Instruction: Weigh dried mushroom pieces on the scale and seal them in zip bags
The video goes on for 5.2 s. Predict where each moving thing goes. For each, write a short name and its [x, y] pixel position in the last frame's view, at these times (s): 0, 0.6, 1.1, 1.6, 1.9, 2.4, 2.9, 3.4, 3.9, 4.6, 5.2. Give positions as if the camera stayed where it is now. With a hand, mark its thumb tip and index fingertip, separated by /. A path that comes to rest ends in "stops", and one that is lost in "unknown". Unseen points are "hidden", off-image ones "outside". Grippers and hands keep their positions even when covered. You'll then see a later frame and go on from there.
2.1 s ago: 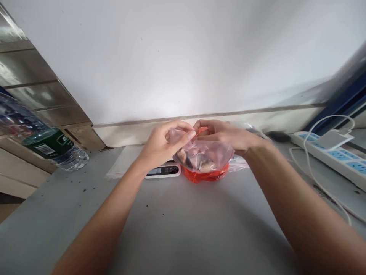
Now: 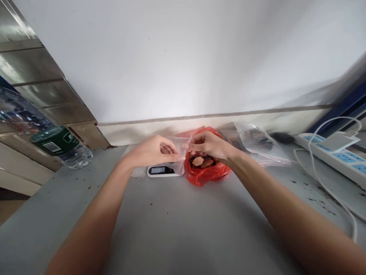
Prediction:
clear zip bag: [176, 155] [175, 148] [176, 144] [201, 124] [202, 120] [200, 132] [211, 132] [200, 121] [184, 130] [139, 129] [134, 161]
left hand: [184, 159]/[175, 162] [167, 147]/[167, 154] [170, 131]/[173, 135] [178, 123]/[179, 125] [182, 125]/[183, 127] [189, 123]/[185, 118] [207, 121]/[211, 115] [186, 111]/[180, 108] [169, 109]/[169, 126] [109, 137]/[110, 144] [125, 164]/[123, 160]
right hand: [178, 152]/[196, 151] [179, 154]/[197, 151] [186, 156]/[178, 136] [195, 146]/[188, 103] [207, 141]/[197, 100] [226, 137]/[230, 141] [224, 145]/[217, 144] [218, 130]/[226, 137] [197, 135]/[205, 128] [146, 124]/[145, 128] [123, 178]/[129, 179]

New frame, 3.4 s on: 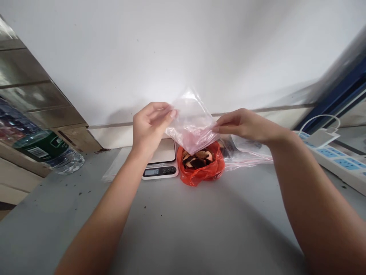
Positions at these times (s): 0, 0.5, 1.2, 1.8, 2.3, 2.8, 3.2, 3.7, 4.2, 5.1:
clear zip bag: [191, 122] [174, 132] [125, 132] [124, 165] [122, 167] [120, 165] stops
clear zip bag: [248, 142] [248, 142] [248, 142] [248, 142] [248, 142] [248, 142] [248, 142] [248, 142] [246, 142] [202, 146]
left hand: [177, 112]/[171, 110] [160, 111]/[161, 128] [101, 141]/[102, 147] [118, 168]/[116, 163] [129, 161]/[135, 160] [170, 147]/[169, 157] [179, 175]/[179, 179] [197, 187]/[183, 179] [189, 168]/[182, 170] [187, 129]/[182, 137]
right hand: [209, 130]/[217, 137] [188, 136]/[197, 129] [138, 126]/[137, 131] [116, 182]/[123, 183] [134, 188]/[135, 190] unknown

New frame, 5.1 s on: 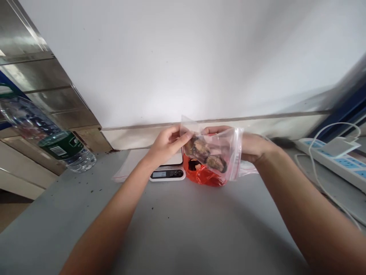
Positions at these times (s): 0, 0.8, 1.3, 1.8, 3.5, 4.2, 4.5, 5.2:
clear zip bag: [212, 150] [184, 154] [182, 155] [180, 155] [197, 132] [221, 123] [203, 120] [146, 136]
left hand: [197, 133]/[191, 141] [194, 152]/[184, 156] [188, 155]/[187, 165] [183, 156]/[178, 166] [188, 121]/[188, 126] [214, 110]/[214, 113] [180, 112]/[177, 111] [126, 143]/[126, 153]
right hand: [202, 150]/[206, 142] [186, 157]/[203, 157] [182, 157]/[196, 158] [183, 158]/[196, 160] unknown

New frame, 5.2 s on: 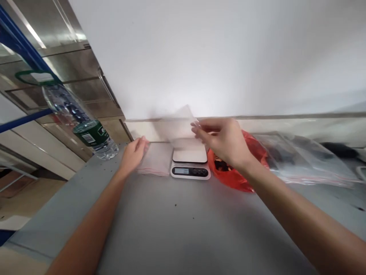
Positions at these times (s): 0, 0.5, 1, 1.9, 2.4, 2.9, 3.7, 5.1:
red plastic bag of dried mushrooms: [237, 163] [237, 163] [237, 163] [237, 161] [240, 156] [242, 156] [244, 157] [241, 163]
clear zip bag: [178, 128] [154, 157] [156, 159] [159, 158] stops
clear zip bag: [309, 158] [309, 158] [309, 158] [309, 158] [305, 155] [301, 152] [309, 135] [209, 153]
left hand: [150, 134]/[149, 144] [148, 150]/[146, 150] [159, 153]/[163, 148] [222, 145]/[231, 138] [221, 144]/[232, 127] [229, 150]/[235, 145] [237, 141]/[246, 123] [223, 158]/[215, 168]
right hand: [191, 129]/[187, 132] [152, 172]/[154, 175] [164, 177]/[162, 180] unknown

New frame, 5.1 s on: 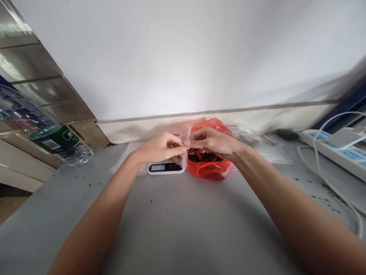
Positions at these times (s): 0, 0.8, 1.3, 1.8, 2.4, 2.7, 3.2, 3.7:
clear zip bag: [176, 149] [179, 138] [191, 124] [203, 128] [218, 113] [200, 126] [160, 134] [131, 158]
left hand: [189, 152]/[183, 162] [176, 135]/[173, 144] [169, 118]/[169, 113] [192, 111]/[193, 114] [220, 95]/[220, 100] [182, 109]/[179, 116] [122, 142]/[118, 152] [108, 146]/[115, 160]
right hand: [178, 150]/[195, 151] [191, 141]/[184, 142] [191, 143]/[185, 100] unknown

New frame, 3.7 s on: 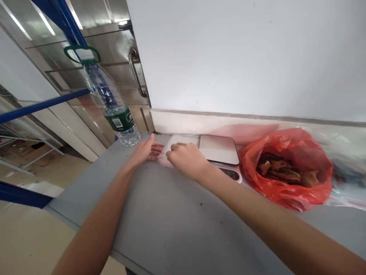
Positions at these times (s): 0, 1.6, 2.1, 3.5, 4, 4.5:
clear zip bag: hidden outside outside [284, 153] [296, 157] [295, 151]
left hand: [164, 132]/[164, 148] [279, 164]/[283, 165] [295, 120]/[278, 123] [234, 132]/[225, 125] [269, 154]/[253, 165] [249, 145]/[245, 155]
right hand: [175, 155]/[171, 161] [351, 162]/[338, 150] [321, 156]/[314, 117] [271, 157]/[305, 165] [281, 154]/[274, 160] [269, 155]/[298, 162]

